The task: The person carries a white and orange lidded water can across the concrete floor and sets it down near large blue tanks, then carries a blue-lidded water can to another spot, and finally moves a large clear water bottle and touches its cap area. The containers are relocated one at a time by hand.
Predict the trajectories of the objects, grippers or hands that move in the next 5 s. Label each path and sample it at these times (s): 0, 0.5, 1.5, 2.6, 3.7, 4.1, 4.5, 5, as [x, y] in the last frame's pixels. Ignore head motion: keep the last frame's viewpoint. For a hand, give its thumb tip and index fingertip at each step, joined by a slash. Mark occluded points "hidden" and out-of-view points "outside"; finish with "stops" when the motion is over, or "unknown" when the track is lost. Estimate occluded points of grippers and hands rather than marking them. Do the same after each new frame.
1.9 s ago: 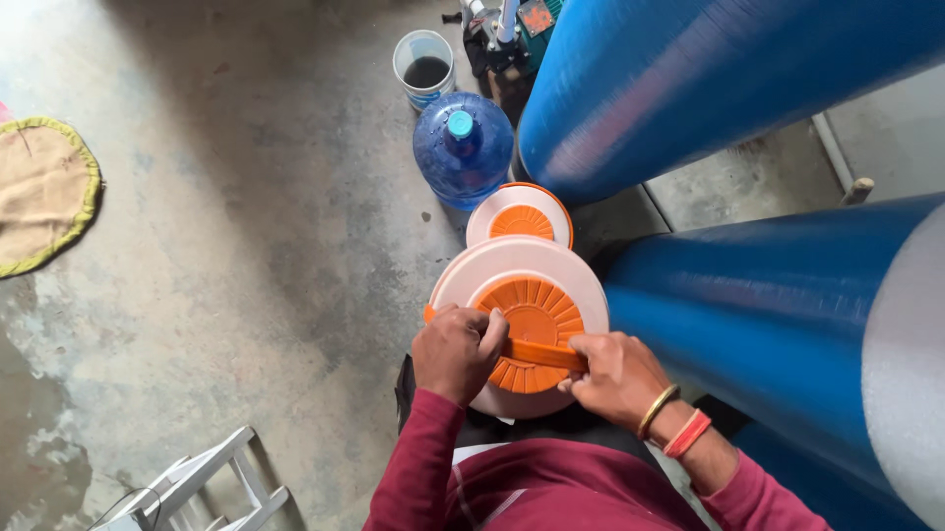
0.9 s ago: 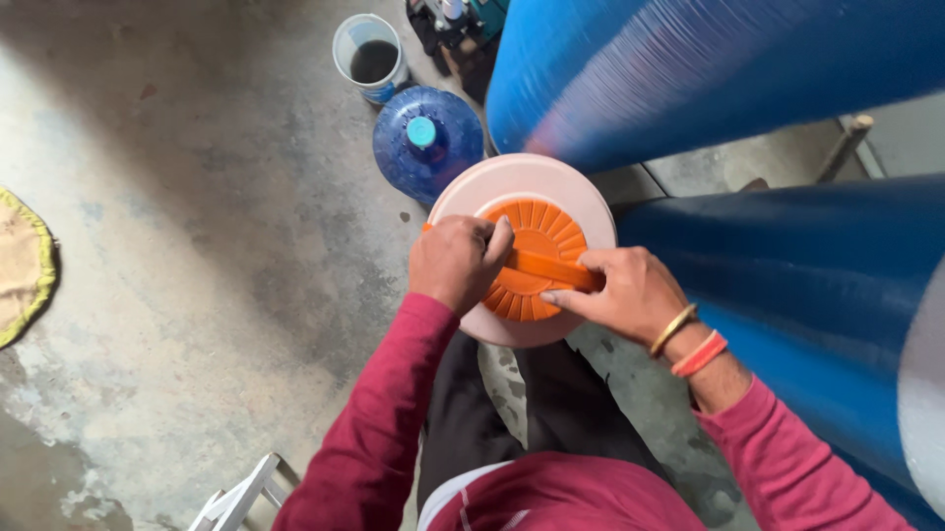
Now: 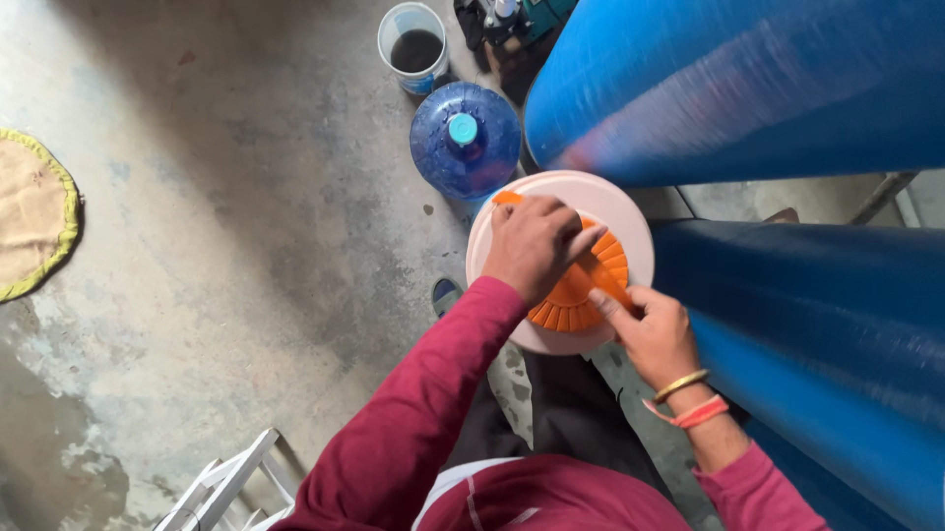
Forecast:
white and orange lidded water can: [560, 263] [563, 272] [546, 257] [565, 298] [531, 395] hidden hidden hidden
left hand: [595, 235]/[574, 232] [534, 280]/[475, 231] [538, 237]/[502, 187] [499, 307]/[503, 265] outside/[413, 496] outside outside outside
right hand: [600, 296]/[618, 319] [629, 230]/[664, 201] [606, 221]/[638, 187] [549, 324]/[545, 242] [476, 527]/[429, 511] outside outside outside

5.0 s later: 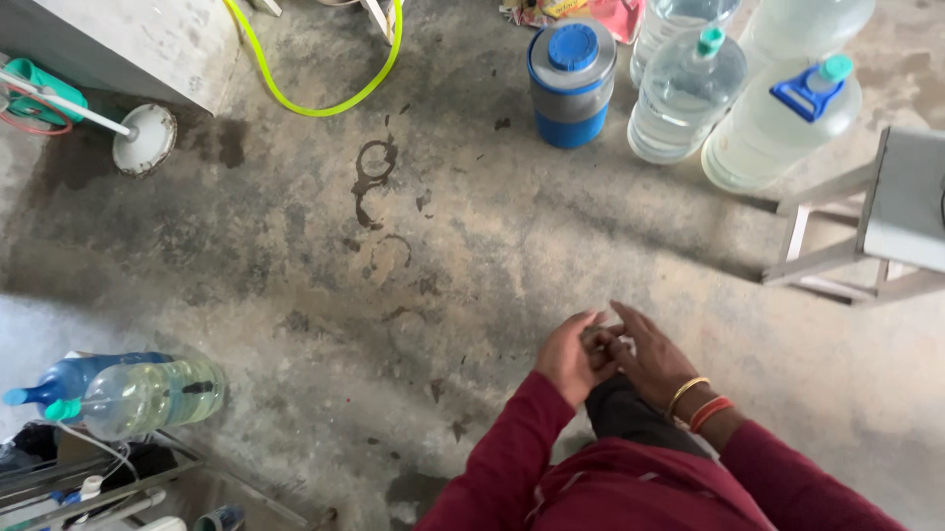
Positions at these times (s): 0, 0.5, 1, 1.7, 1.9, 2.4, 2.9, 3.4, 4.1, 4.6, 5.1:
left hand: [584, 314]/[601, 316] [459, 235]/[478, 230] [401, 168]/[414, 166] [388, 52]/[399, 63] [354, 14]/[366, 19] outside [430, 11]/[437, 16] outside outside outside [540, 37]/[548, 42]
right hand: [610, 342]/[613, 303] [550, 271]/[554, 250] [439, 185]/[449, 169] [433, 95]/[443, 91] [408, 55]/[415, 51] [402, 19]/[420, 20] [430, 70]/[446, 84] [476, 59]/[489, 73] [497, 61]/[499, 82] [500, 47]/[498, 76] [566, 52]/[571, 107]

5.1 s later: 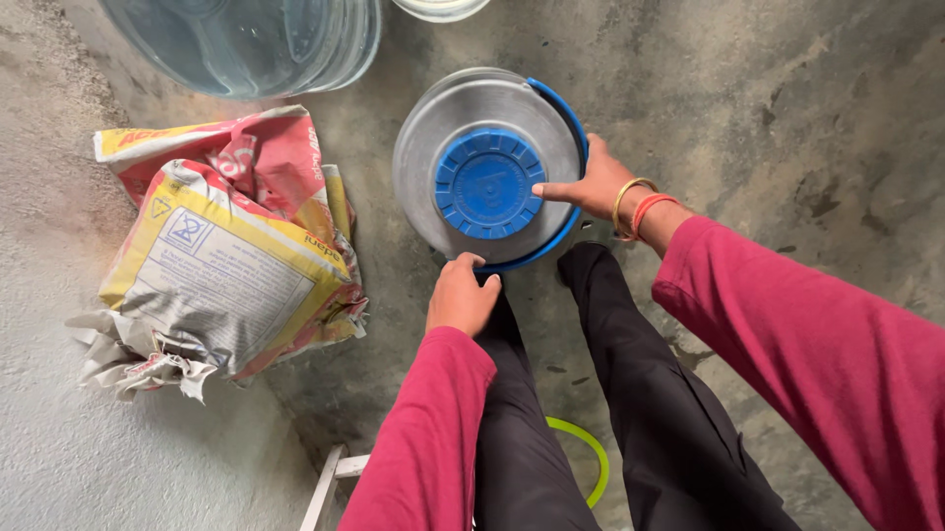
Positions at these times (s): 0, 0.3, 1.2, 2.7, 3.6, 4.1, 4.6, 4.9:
grey water can with blue lid and handle: [489, 171] [490, 170] [484, 166] [603, 155] [618, 149] [647, 168] [752, 141] [768, 143]
left hand: [505, 259]/[485, 240] [491, 228]/[427, 178] [496, 241]/[478, 237] [592, 209]/[588, 203] [551, 285]/[539, 258] [597, 297]/[589, 277] [582, 302]/[571, 283] [587, 285]/[575, 264]
right hand: [510, 188]/[582, 115] [517, 175]/[573, 118] [503, 238]/[493, 155] [610, 254]/[648, 249] [551, 154]/[585, 192] [651, 179]/[663, 218] [910, 101]/[890, 155] [866, 155]/[870, 180]

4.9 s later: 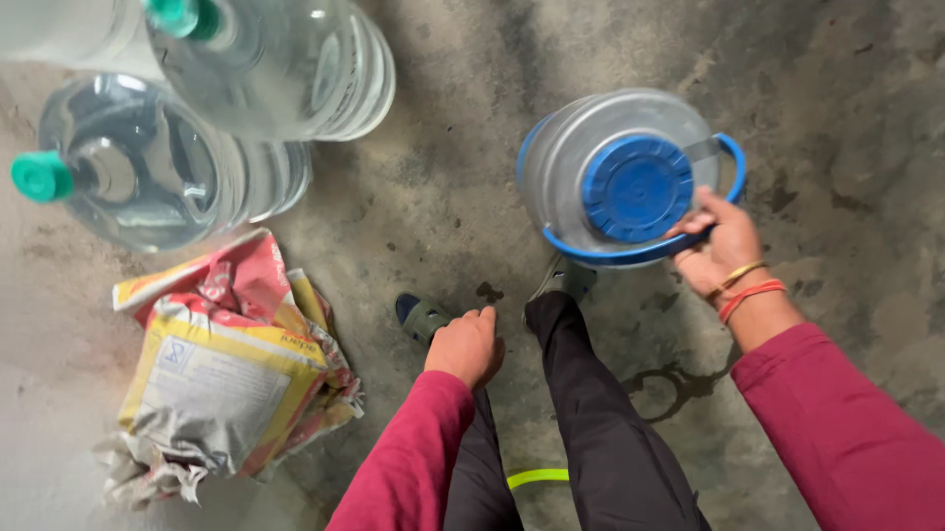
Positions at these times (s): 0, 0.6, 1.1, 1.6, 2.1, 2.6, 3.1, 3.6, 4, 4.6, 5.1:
grey water can with blue lid and handle: [623, 178] [642, 175] [623, 166] [615, 161] [622, 162] [646, 157] [813, 100] [879, 66] [897, 55] [873, 24] [863, 21]
left hand: [500, 340]/[487, 323] [551, 304]/[543, 290] [576, 276]/[569, 263] [560, 269]/[554, 230] [627, 280]/[607, 261] [632, 260]/[613, 251] [769, 160]/[758, 161] [829, 105]/[812, 119] [854, 79]/[837, 65] [771, 79]/[755, 88] [719, 71]/[704, 85]
right hand: [694, 174]/[703, 196] [634, 242]/[679, 188] [657, 216]/[656, 207] [588, 244]/[604, 230] [669, 264]/[667, 241] [693, 244]/[677, 236] [807, 203]/[786, 181] [844, 145]/[845, 136] [838, 163]/[835, 148] [833, 69]/[851, 90] [844, 127]/[870, 133]

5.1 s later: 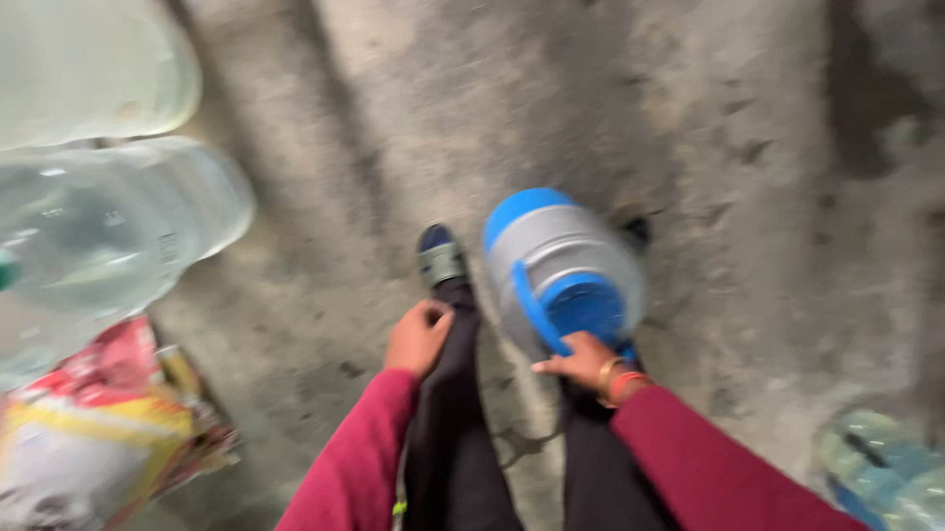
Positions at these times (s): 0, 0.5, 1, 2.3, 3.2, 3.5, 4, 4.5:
grey water can with blue lid and handle: [564, 277] [587, 264] [681, 187] [753, 138] [702, 118] [699, 120] [746, 60] outside
left hand: [453, 308]/[450, 308] [583, 328]/[579, 322] [580, 282]/[570, 277] [762, 230]/[724, 195] [735, 214]/[707, 195] [751, 231]/[721, 204] [791, 152]/[781, 126] outside
right hand: [529, 367]/[556, 363] [578, 321]/[581, 316] [665, 226]/[673, 228] [740, 188]/[744, 138] [717, 189]/[736, 151] [768, 191]/[756, 174] [840, 118]/[810, 117] outside

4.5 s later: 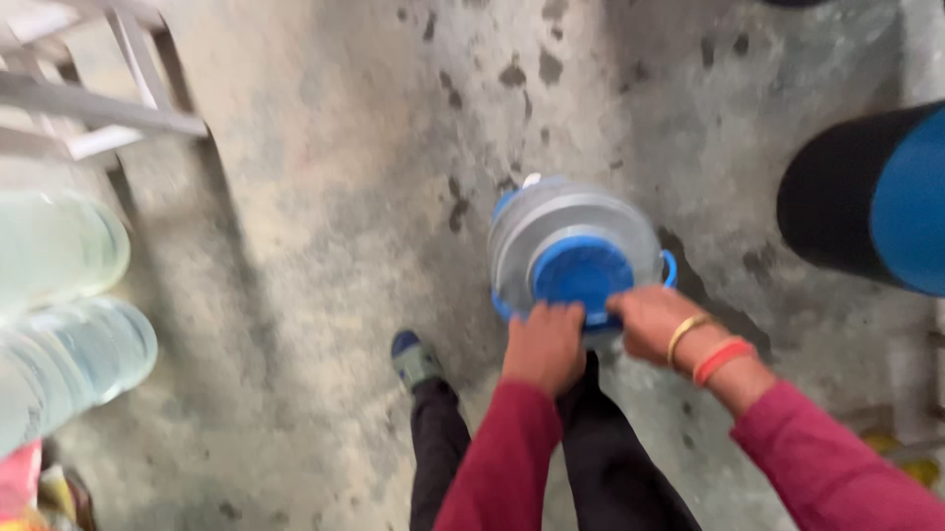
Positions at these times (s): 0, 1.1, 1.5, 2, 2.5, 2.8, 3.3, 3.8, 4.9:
grey water can with blue lid and handle: [576, 260] [613, 226] [616, 198] [604, 176] [626, 26] outside outside outside outside
left hand: [576, 336]/[577, 319] [596, 296]/[582, 280] [568, 220]/[571, 205] [448, 155]/[448, 148] [508, 119]/[501, 118] [523, 99]/[516, 100] [593, 32]/[579, 54] outside outside
right hand: [628, 321]/[610, 313] [671, 234]/[657, 240] [697, 219]/[663, 236] [616, 189]/[639, 199] [602, 67]/[650, 71] outside outside outside [672, 40]/[673, 48]

